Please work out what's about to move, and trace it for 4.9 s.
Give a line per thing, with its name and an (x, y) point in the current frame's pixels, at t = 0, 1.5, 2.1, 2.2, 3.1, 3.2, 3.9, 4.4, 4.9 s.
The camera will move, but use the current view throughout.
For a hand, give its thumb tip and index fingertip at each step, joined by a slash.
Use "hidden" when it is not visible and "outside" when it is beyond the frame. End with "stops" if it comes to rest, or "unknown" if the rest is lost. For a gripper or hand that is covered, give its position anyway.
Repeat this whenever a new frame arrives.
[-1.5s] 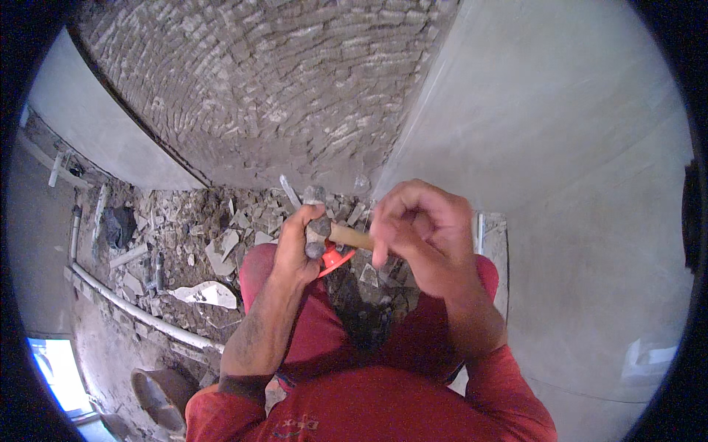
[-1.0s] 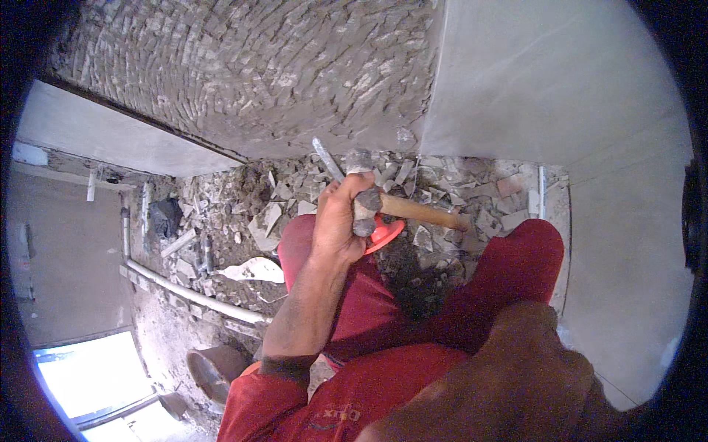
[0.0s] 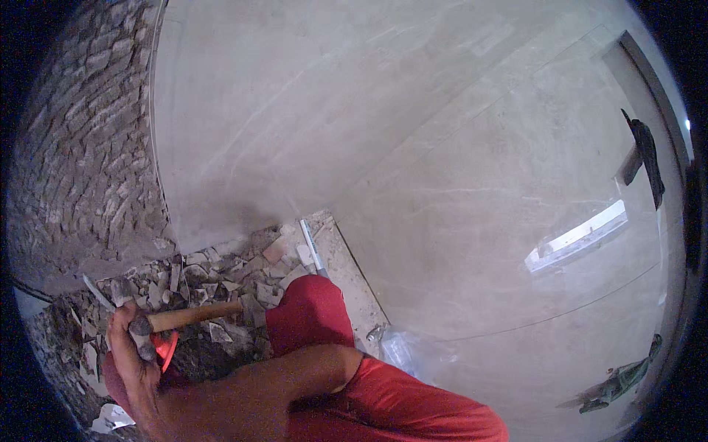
wooden-handled hammer: (166, 320) (155, 319) (154, 321) (155, 321) (155, 322) (121, 298) (161, 293) (257, 229) (286, 285)
chisel with orange hand guard: (135, 325) (135, 326) (133, 326) (133, 325) (132, 329) (115, 317) (123, 322) (183, 259) (182, 217)
left hand: (123, 309)/(128, 311) (130, 303)/(136, 306) (126, 304)/(135, 306) (126, 304)/(133, 307) (128, 304)/(133, 303) (125, 304)/(129, 302) (99, 299)/(122, 294) (171, 242)/(186, 240) (164, 200)/(191, 193)
right hand: (161, 416)/(151, 398) (370, 438)/outside (335, 392)/outside (358, 383)/outside outside/(124, 426) (146, 394)/(116, 350) (171, 331)/(184, 322) (248, 253)/(237, 261) (274, 308)/(261, 293)

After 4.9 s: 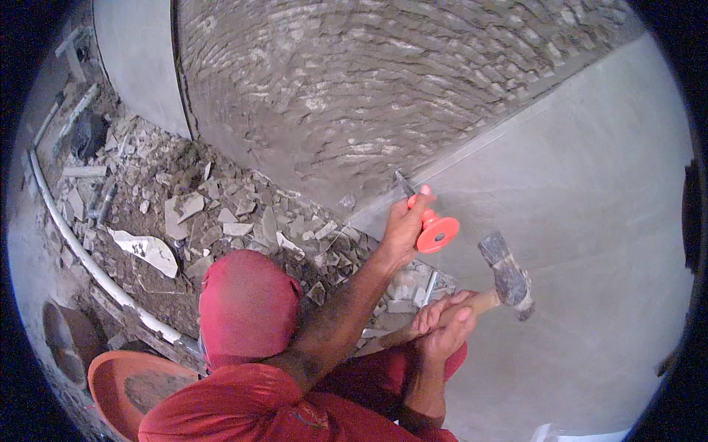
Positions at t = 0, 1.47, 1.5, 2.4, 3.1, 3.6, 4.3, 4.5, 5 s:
wooden-handled hammer: (483, 302) (467, 281) (475, 290) (514, 310) (487, 280) (489, 323) (471, 287) (455, 285) (460, 257)
chisel with orange hand guard: (421, 210) (421, 200) (421, 197) (423, 197) (418, 196) (410, 202) stops
left hand: (425, 191)/(436, 201) (423, 184)/(426, 195) (423, 184)/(426, 195) (424, 183)/(427, 191) (417, 182)/(421, 188) (412, 186)/(415, 196) (406, 184)/(415, 193) stops
right hand: (472, 309)/(454, 296) (460, 291)/(437, 299) (467, 293)/(442, 301) (497, 301)/(466, 299) (477, 282)/(452, 292) (475, 311)/(446, 312) (459, 291)/(438, 295) (449, 281)/(430, 290) (450, 268)/(433, 285)

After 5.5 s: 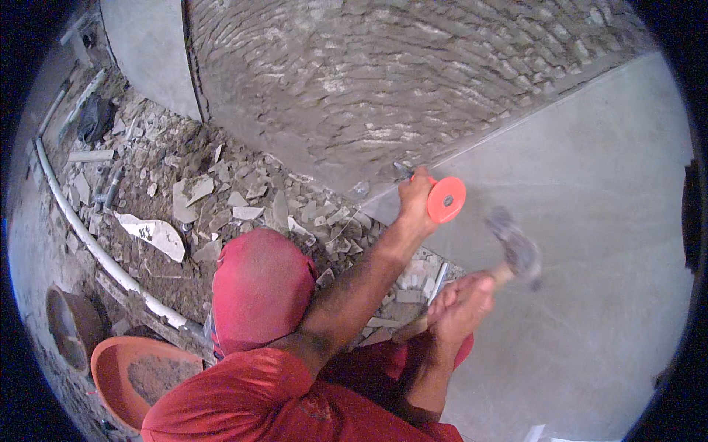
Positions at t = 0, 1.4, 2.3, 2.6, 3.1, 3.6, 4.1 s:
wooden-handled hammer: (501, 273) (518, 319) (501, 285) (510, 279) (497, 299) (458, 253) (440, 250)
chisel with orange hand guard: (427, 186) (422, 191) (425, 185) (421, 184) (418, 188) (417, 186) (410, 187)
left hand: (425, 168)/(433, 176) (423, 175)/(426, 185) (423, 170)/(429, 177) (417, 169)/(426, 173) (418, 173)/(423, 181) (416, 169)/(423, 178) (413, 171)/(417, 182)
right hand: (490, 278)/(463, 288) (506, 317)/(485, 298) (481, 272)/(466, 278) (494, 273)/(470, 281) (492, 292)/(465, 291) (444, 253)/(437, 269) (437, 249)/(431, 264)

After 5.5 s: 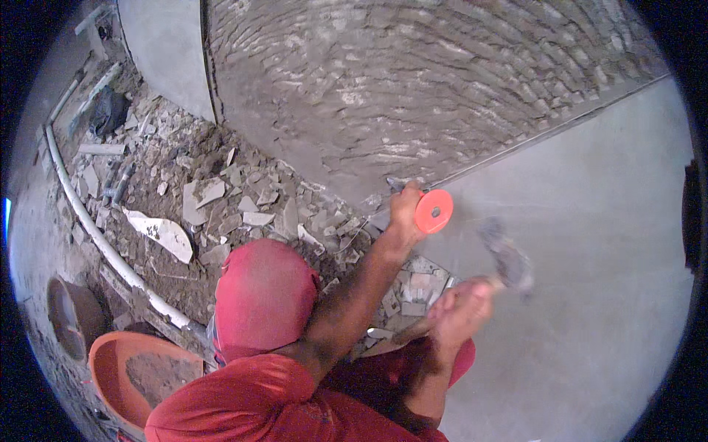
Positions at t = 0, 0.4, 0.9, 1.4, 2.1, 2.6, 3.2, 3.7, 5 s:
wooden-handled hammer: (493, 284) (464, 252) (472, 263) (488, 293) (446, 258) (445, 257) (498, 351) (480, 332) (466, 285)
chisel with orange hand guard: (417, 199) (415, 193) (412, 195) (411, 197) (406, 197) (402, 201) (419, 209) (425, 200) (420, 193)
left hand: (419, 186)/(422, 194) (418, 179)/(424, 185) (415, 181)/(419, 187) (416, 181)/(418, 188) (402, 181)/(409, 188) (408, 190)/(411, 198) (426, 191)/(424, 207) (428, 183)/(430, 195) (427, 178)/(429, 188)
right hand: (483, 288)/(460, 293) (463, 260)/(445, 275) (465, 269)/(447, 280) (469, 289)/(448, 291) (436, 259)/(424, 275) (437, 257)/(424, 275) (480, 346)/(469, 327) (447, 299)/(438, 306) (452, 279)/(438, 288)

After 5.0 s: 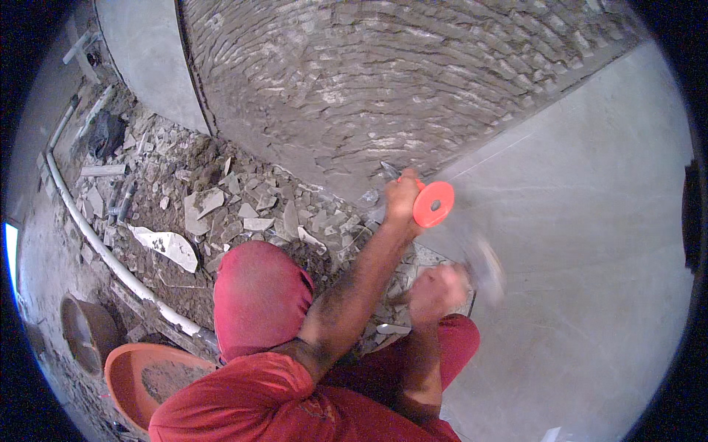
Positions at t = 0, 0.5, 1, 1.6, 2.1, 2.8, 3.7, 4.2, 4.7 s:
wooden-handled hammer: (467, 280) (471, 311) (451, 290) (447, 298) (436, 257) (479, 299) (439, 240) (455, 272) (425, 253)
chisel with orange hand guard: (415, 189) (404, 200) (397, 197) (398, 194) (395, 191) (401, 187) (400, 183) (395, 205) (395, 191)
left hand: (421, 173)/(423, 183) (405, 184)/(411, 194) (401, 182)/(401, 193) (401, 179)/(403, 188) (402, 176)/(403, 185) (409, 178)/(414, 181) (399, 166)/(413, 173) (397, 189)/(404, 203) (417, 190)/(405, 187)
right hand: (452, 274)/(438, 284) (468, 326)/(455, 302) (426, 286)/(415, 300) (416, 285)/(419, 287) (428, 267)/(417, 281) (468, 275)/(446, 282) (443, 246)/(438, 262) (448, 276)/(434, 277) (421, 261)/(420, 271)

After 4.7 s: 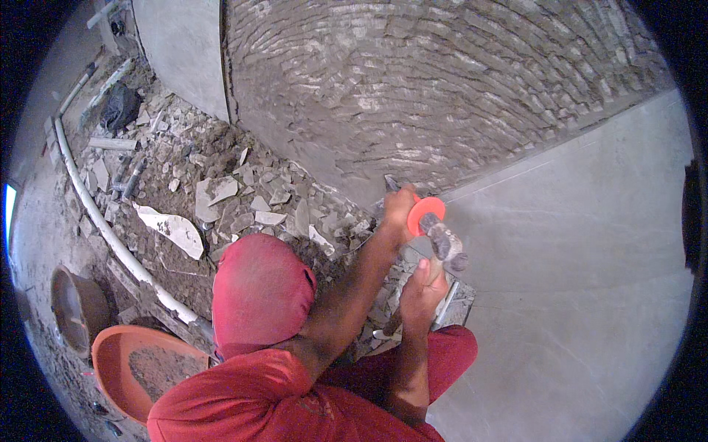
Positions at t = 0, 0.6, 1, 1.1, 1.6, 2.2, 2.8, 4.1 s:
wooden-handled hammer: (437, 263) (492, 299) (461, 267) (480, 308) (432, 259) (471, 277) (475, 287) (463, 278)
chisel with orange hand guard: (410, 201) (411, 198) (408, 198) (409, 197) (407, 196) (403, 196) (408, 208) (432, 199)
left hand: (433, 203)/(420, 199) (436, 203)/(420, 196) (418, 183)/(419, 193) (417, 183)/(419, 193) (409, 182)/(414, 191) (404, 181)/(412, 188) (409, 188)/(417, 196) (439, 187)/(439, 198)
right hand: (433, 270)/(429, 280) (472, 289)/(453, 297) (447, 272)/(437, 278) (467, 289)/(447, 288) (421, 255)/(417, 272) (454, 267)/(438, 281) (468, 292)/(448, 291) (448, 277)/(437, 289)

